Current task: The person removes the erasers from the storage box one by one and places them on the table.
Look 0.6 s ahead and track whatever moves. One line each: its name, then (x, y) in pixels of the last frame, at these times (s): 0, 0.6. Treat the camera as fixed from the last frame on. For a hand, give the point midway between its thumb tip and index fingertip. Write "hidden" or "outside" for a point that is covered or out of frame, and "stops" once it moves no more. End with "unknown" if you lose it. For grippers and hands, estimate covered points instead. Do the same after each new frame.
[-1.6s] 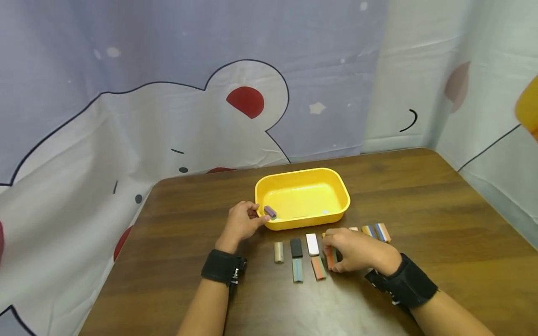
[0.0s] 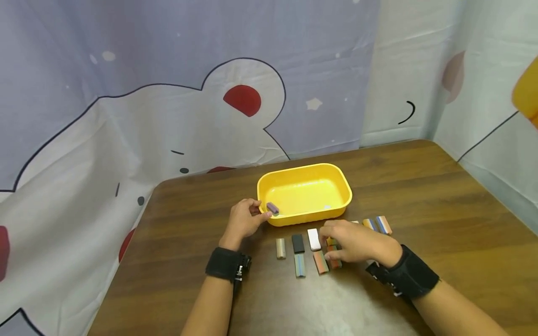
right hand: (321, 251) (289, 195)

